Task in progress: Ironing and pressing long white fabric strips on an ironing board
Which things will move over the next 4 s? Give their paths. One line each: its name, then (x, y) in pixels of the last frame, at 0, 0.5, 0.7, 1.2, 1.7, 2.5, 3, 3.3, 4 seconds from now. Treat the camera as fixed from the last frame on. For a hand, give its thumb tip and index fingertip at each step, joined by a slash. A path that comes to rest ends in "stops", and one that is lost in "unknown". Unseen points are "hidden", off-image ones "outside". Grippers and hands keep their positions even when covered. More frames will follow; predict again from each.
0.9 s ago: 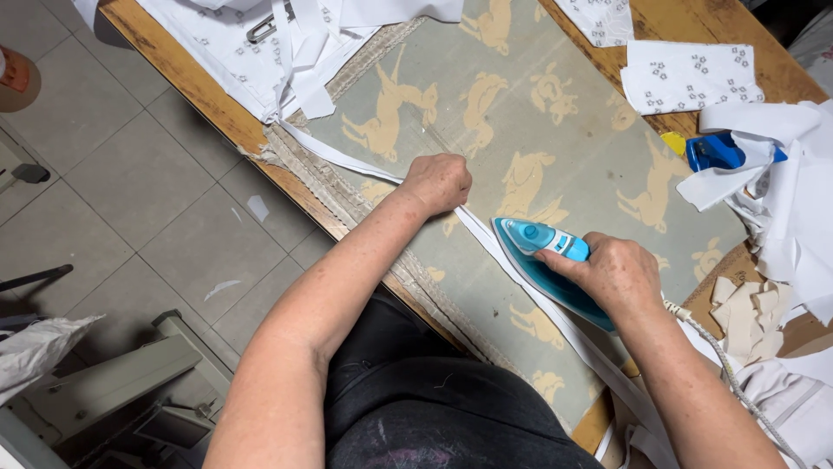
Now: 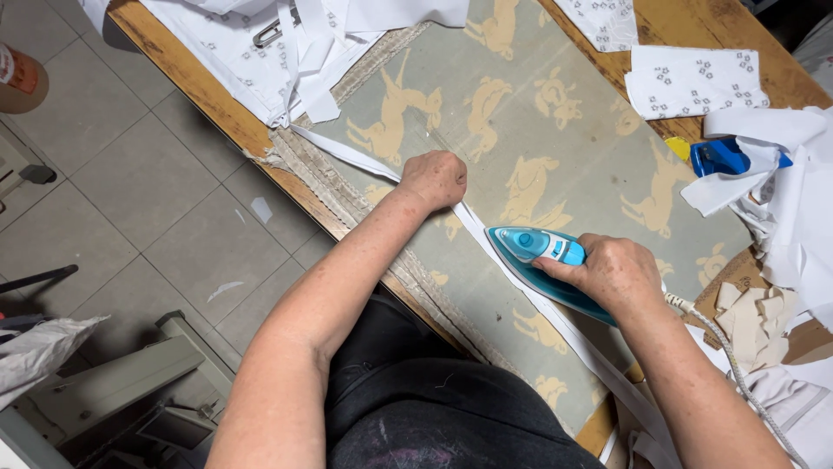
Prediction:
teal and white steam iron: (552, 272) (540, 257) (534, 250) (518, 233) (506, 219) (498, 171) (643, 206) stops
long white fabric strip: (488, 248) (478, 234) (472, 228) (464, 219) (458, 214) (461, 213) (479, 231) (485, 240) (563, 321)
left hand: (456, 182)/(457, 192) (443, 174)/(449, 183) (438, 171)/(443, 181) (438, 163)/(443, 171) (430, 164)/(440, 170) (424, 166)/(421, 156) (426, 166)/(421, 156) (426, 166)/(425, 165) (497, 239)/(492, 236)
right hand: (541, 268)/(578, 263) (528, 250)/(564, 249) (523, 244)/(559, 242) (505, 225)/(543, 224) (490, 211)/(532, 207) (481, 147)/(529, 162) (655, 242)/(661, 243) (586, 298)/(608, 299) (679, 446)/(688, 430)

